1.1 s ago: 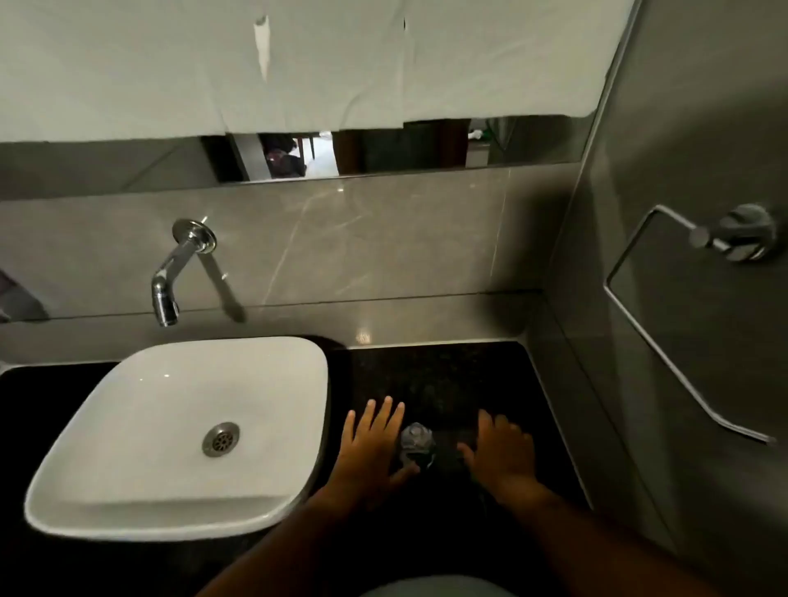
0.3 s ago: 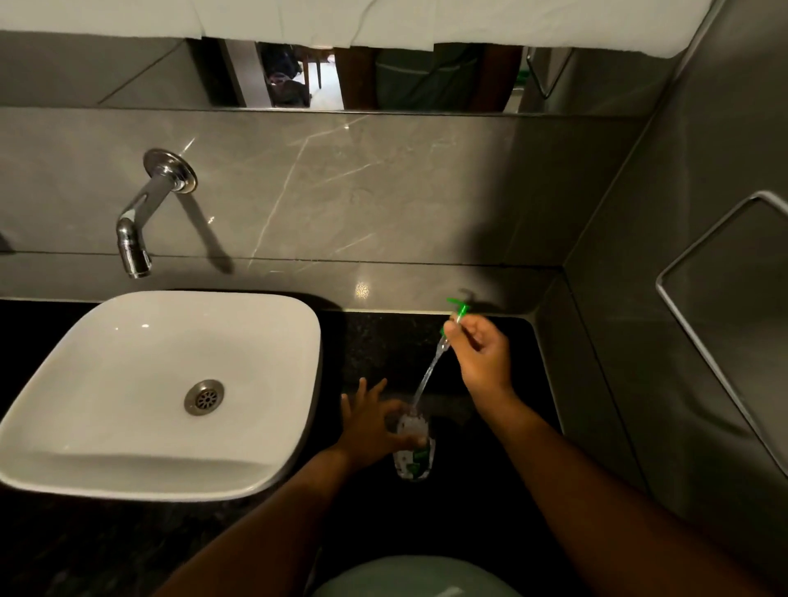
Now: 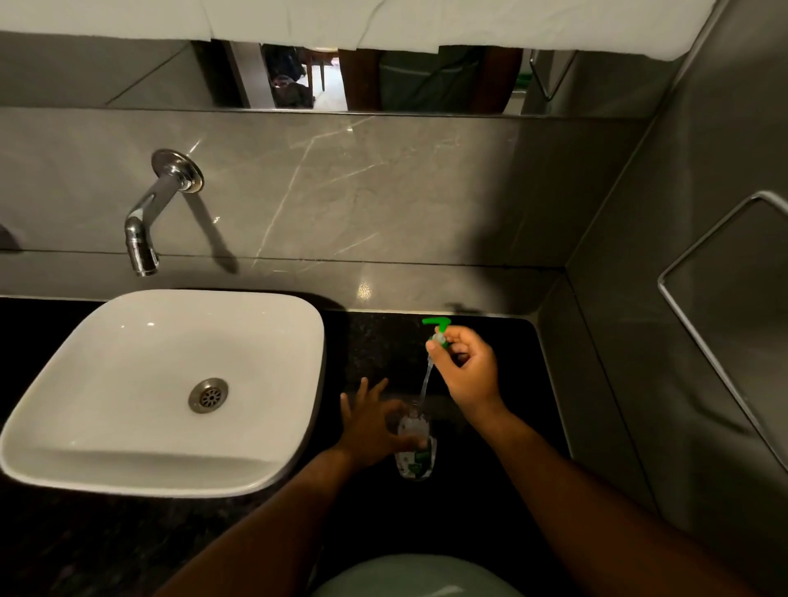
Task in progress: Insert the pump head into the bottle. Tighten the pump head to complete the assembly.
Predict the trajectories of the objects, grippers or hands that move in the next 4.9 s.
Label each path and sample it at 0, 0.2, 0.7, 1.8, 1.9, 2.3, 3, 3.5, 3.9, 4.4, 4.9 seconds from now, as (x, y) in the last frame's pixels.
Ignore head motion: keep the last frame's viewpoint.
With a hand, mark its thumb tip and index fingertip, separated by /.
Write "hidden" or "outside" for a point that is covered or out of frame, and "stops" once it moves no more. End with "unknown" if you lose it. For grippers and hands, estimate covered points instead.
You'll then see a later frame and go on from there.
green pump head with tube: (438, 337) (435, 355) (429, 361) (419, 393) (423, 394) (425, 394) (423, 397) (413, 394) (420, 390) (412, 390) (412, 406)
clear plastic bottle: (415, 449) (415, 450) (416, 447) (416, 449) (419, 447) (420, 446) (418, 448) (417, 446) (419, 443) (415, 432) (414, 427)
left hand: (425, 440)/(409, 415) (425, 443)/(409, 416) (426, 444)/(412, 417) (425, 439)/(410, 401) (427, 439)/(410, 403) (431, 438)/(414, 401) (429, 438)/(410, 403) (427, 435)/(406, 401) (428, 433)/(412, 399) (417, 422)/(407, 396) (423, 436)/(406, 400)
right hand: (429, 343)/(437, 334) (427, 361)/(438, 352) (420, 369)/(428, 361) (411, 414)/(433, 370) (410, 413)/(435, 373) (403, 410)/(432, 372) (405, 413)/(428, 375) (406, 411)/(425, 373) (414, 410)/(428, 371) (403, 409)/(421, 374) (438, 428)/(442, 392)

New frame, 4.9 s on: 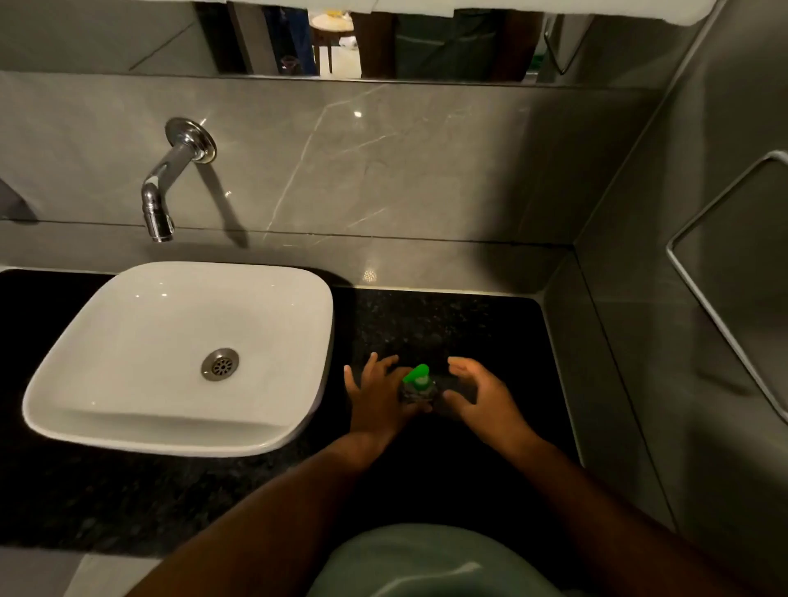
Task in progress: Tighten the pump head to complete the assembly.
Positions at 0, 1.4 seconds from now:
right hand: (443, 396)/(448, 362) (409, 392)/(413, 390)

